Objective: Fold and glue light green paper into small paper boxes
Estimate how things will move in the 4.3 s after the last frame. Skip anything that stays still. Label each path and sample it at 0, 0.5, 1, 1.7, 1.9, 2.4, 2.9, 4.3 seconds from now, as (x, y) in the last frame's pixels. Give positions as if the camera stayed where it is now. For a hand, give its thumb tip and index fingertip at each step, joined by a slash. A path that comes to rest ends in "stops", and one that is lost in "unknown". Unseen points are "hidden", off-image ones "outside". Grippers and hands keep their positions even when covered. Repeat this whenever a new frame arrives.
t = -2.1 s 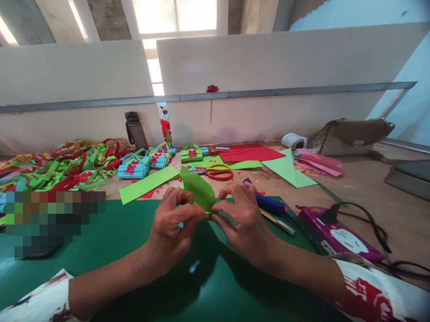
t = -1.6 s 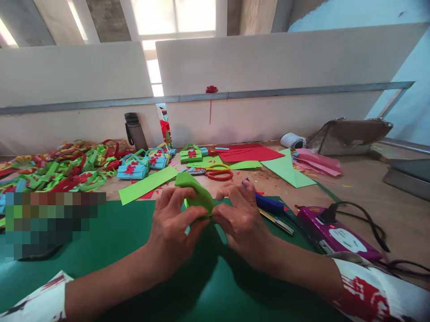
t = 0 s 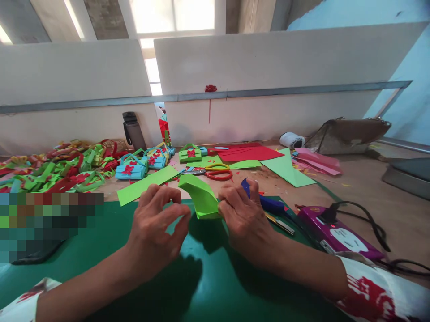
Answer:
light green folded paper box: (202, 199) (196, 201) (196, 200) (201, 204) (203, 201) (203, 203) (202, 212) (201, 220)
left hand: (191, 214)/(195, 215) (199, 217)/(201, 228) (202, 219)/(204, 230) (206, 221)/(207, 227) (196, 217)/(197, 212) (206, 239)/(212, 217) (196, 216)/(203, 219) (194, 216)/(189, 218)
right hand: (227, 211)/(221, 216) (229, 209)/(221, 218) (219, 213)/(215, 225) (216, 212)/(218, 218) (220, 205)/(221, 212) (220, 208)/(222, 215) (216, 212)/(216, 219) (211, 233)/(205, 223)

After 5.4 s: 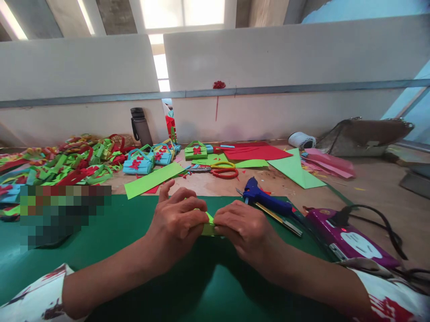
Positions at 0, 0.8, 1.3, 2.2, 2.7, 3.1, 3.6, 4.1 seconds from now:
light green folded paper box: (209, 225) (211, 220) (211, 218) (208, 208) (212, 206) stops
left hand: (205, 213)/(209, 226) (211, 226)/(220, 229) (205, 217)/(213, 231) (200, 207)/(200, 221) (204, 210)/(207, 221) (208, 215)/(211, 226) (210, 218)/(215, 226) (209, 219)/(215, 229)
right hand: (217, 224)/(214, 231) (224, 224)/(215, 229) (229, 225)/(217, 227) (225, 212)/(219, 216) (228, 216)/(220, 223) stops

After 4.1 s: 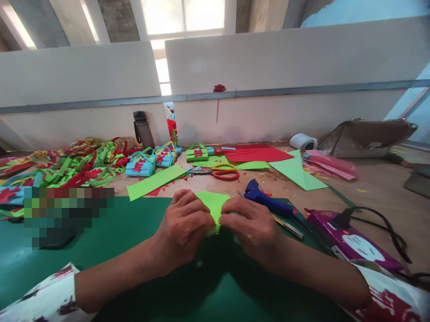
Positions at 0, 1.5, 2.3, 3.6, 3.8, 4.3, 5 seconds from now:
light green folded paper box: (213, 209) (210, 206) (209, 220) (208, 222) (205, 207) (211, 206) (207, 206)
left hand: (209, 221)/(215, 231) (202, 213)/(203, 211) (198, 212)/(203, 221) (199, 214)/(210, 218) (209, 220)/(217, 217) (215, 216)/(216, 227) (191, 205)/(198, 211)
right hand: (229, 218)/(219, 227) (231, 203)/(231, 210) (221, 218)/(219, 226) (231, 230)/(225, 238) (228, 227)/(222, 234) (225, 223)/(221, 229) (232, 217)/(226, 226)

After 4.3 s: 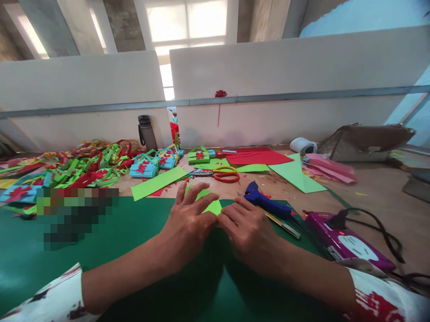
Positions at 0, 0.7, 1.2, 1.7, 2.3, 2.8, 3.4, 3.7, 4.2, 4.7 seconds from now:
light green folded paper box: (212, 206) (208, 205) (212, 181) (211, 179) (218, 198) (217, 204) (220, 204) (219, 208) (222, 214) (222, 209)
left hand: (216, 215)/(217, 226) (194, 204)/(200, 209) (192, 199)/(193, 178) (196, 200)/(194, 193) (209, 211)/(212, 209) (217, 227)/(224, 203) (214, 225)/(230, 214) (213, 222)/(221, 223) (215, 225)/(222, 226) (214, 223)/(224, 213)
right hand: (225, 222)/(221, 228) (232, 216)/(226, 225) (232, 186)/(232, 195) (230, 187)/(228, 190) (221, 210)/(225, 204) (225, 213)/(223, 207) (222, 219)/(217, 215) (226, 219)/(210, 210) (226, 220)/(210, 212) (232, 208)/(224, 211)

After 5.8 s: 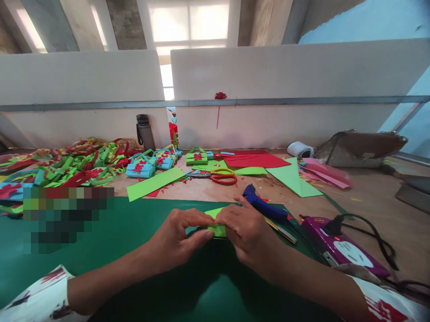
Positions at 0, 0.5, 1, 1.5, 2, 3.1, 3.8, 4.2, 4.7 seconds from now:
left hand: (214, 234)/(223, 232) (212, 235)/(216, 241) (213, 233)/(216, 245) (213, 234)/(218, 240) (206, 232)/(206, 240) (212, 230)/(207, 238) (209, 233)/(204, 238) (207, 226)/(207, 235) (207, 233)/(209, 237)
right hand: (230, 228)/(218, 232) (228, 234)/(220, 241) (229, 233)/(222, 243) (220, 228)/(220, 238) (226, 224)/(226, 235) (226, 224)/(225, 234) (227, 220)/(225, 230) (230, 217)/(227, 228) (231, 224)/(225, 233)

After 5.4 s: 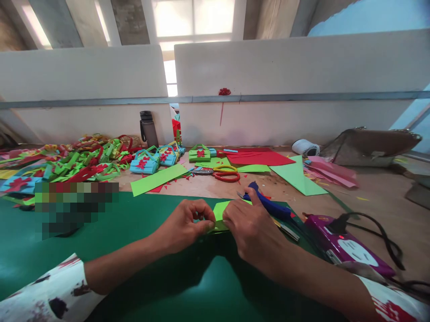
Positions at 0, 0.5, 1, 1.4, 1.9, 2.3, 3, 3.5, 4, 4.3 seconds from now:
light green folded paper box: (220, 216) (219, 217) (219, 208) (218, 208) (212, 190) (213, 200) (208, 212) (204, 209) (202, 203) (203, 203)
left hand: (214, 225)/(213, 229) (207, 224)/(210, 224) (214, 223)/(218, 231) (211, 219)/(214, 228) (197, 195)/(190, 199) (189, 193)/(190, 189) (185, 227)/(189, 234) (190, 203)/(194, 194) (192, 199)/(192, 194) (191, 198)/(191, 192)
right hand: (235, 220)/(227, 228) (233, 217)/(228, 226) (229, 217)/(222, 225) (233, 211)/(226, 218) (227, 206)/(225, 197) (228, 207)/(228, 218) (221, 222)/(225, 229) (233, 196)/(230, 194) (225, 206)/(225, 202) (224, 204)/(228, 207)

